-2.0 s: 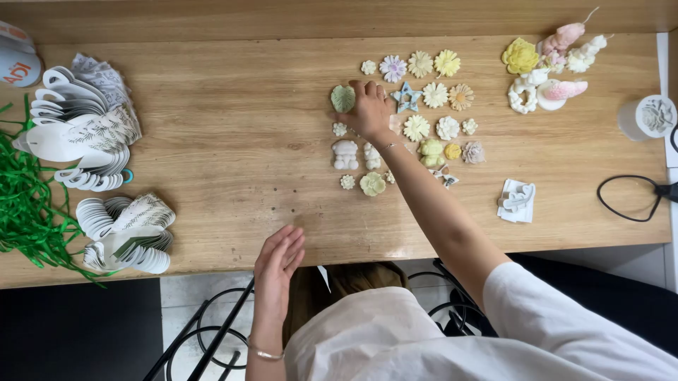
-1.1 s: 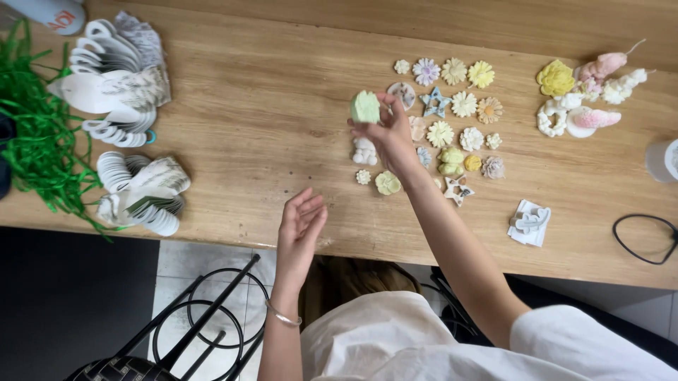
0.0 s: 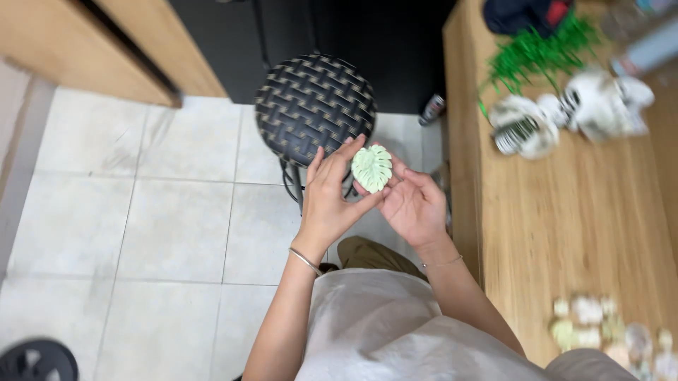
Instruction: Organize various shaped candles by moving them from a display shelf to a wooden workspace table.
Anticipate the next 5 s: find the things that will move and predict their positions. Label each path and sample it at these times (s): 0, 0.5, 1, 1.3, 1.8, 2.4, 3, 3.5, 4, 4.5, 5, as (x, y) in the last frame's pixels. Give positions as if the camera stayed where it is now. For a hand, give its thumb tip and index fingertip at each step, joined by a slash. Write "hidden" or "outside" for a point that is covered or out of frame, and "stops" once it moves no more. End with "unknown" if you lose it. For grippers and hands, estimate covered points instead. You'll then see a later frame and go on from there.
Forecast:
green leaf-shaped candle: (372, 168) (228, 196) outside outside outside outside outside outside outside hidden hidden
left hand: (383, 195)/(361, 140) (254, 202)/(195, 190) outside outside outside outside outside outside outside unknown
right hand: (409, 169)/(377, 147) (258, 162)/(226, 175) outside outside outside outside outside outside outside unknown

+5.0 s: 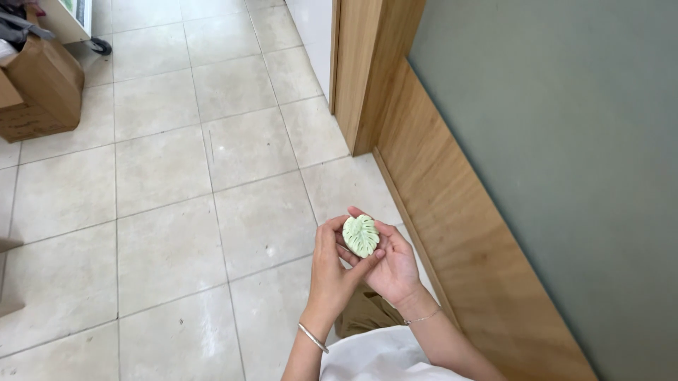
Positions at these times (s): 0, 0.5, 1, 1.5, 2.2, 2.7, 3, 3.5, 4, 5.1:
green leaf-shaped candle: (360, 235) (309, 71) outside outside outside outside outside outside outside outside
left hand: (381, 254)/(348, 220) (321, 78)/(298, 55) outside outside outside outside outside outside outside outside
right hand: (378, 222)/(350, 209) (323, 64)/(301, 58) outside outside outside outside outside outside outside outside

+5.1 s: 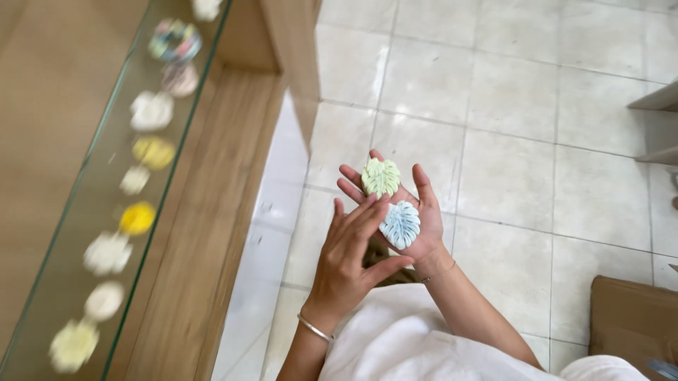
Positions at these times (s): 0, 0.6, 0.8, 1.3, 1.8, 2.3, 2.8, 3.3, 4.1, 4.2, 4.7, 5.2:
green leaf-shaped candle: (380, 177) (495, 9) outside outside outside outside outside outside outside outside outside outside
blue leaf-shaped candle: (399, 224) (507, 42) outside outside outside outside outside outside outside outside outside outside
left hand: (410, 260)/(384, 204) (477, 23)/outside outside outside outside outside outside outside outside outside outside outside
right hand: (418, 166)/(369, 151) outside outside outside outside outside outside outside outside outside outside outside

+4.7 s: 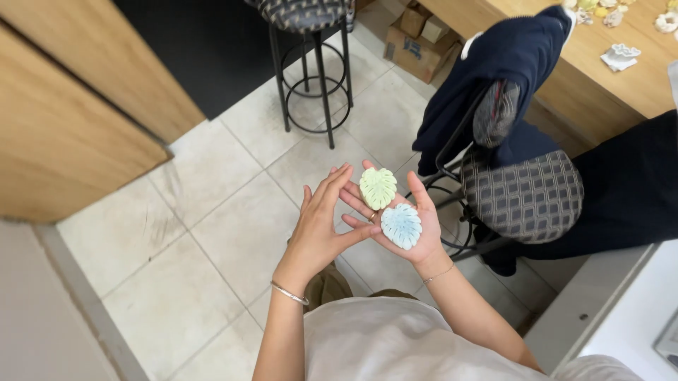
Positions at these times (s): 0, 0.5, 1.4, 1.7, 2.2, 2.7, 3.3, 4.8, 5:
green leaf-shaped candle: (377, 187) (369, 6) outside outside outside outside outside outside outside
blue leaf-shaped candle: (402, 225) (380, 50) outside outside outside outside (552, 13) outside outside
left hand: (378, 232)/(349, 168) (362, 48)/outside outside outside outside outside outside (421, 4)/outside (418, 17)/(411, 12)
right hand: (414, 170)/(362, 162) (410, 16)/(360, 11) outside outside outside (559, 0)/outside (552, 17)/(547, 21) outside outside

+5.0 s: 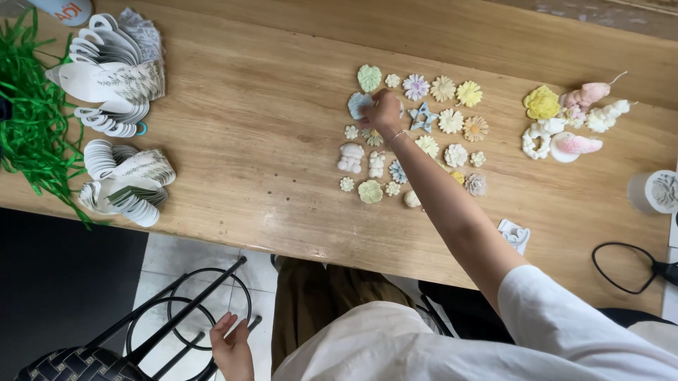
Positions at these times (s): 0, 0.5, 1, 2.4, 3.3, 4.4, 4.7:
left hand: (244, 324)/(230, 316) (212, 329)/(205, 323) outside outside outside outside outside
right hand: (362, 109)/(373, 100) (327, 145)/(322, 142) (153, 358)/(146, 358) outside outside outside outside

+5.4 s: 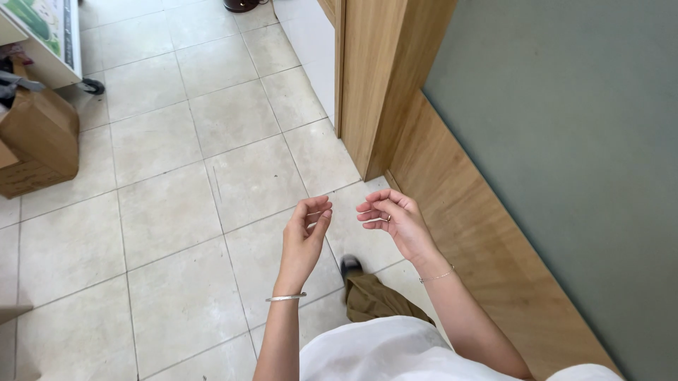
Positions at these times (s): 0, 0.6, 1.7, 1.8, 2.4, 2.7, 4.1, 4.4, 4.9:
white figurine candle: hidden hidden outside outside outside outside (200, 36) (214, 90) (288, 231)
left hand: (327, 213)/(326, 201) (281, 54)/(282, 49) outside outside outside outside (195, 26)/(208, 38) (210, 77)/(223, 92) (285, 212)/(299, 240)
right hand: (379, 199)/(371, 199) (323, 37)/(317, 40) outside outside outside outside (172, 37)/(199, 39) (184, 92)/(212, 95) (252, 241)/(285, 244)

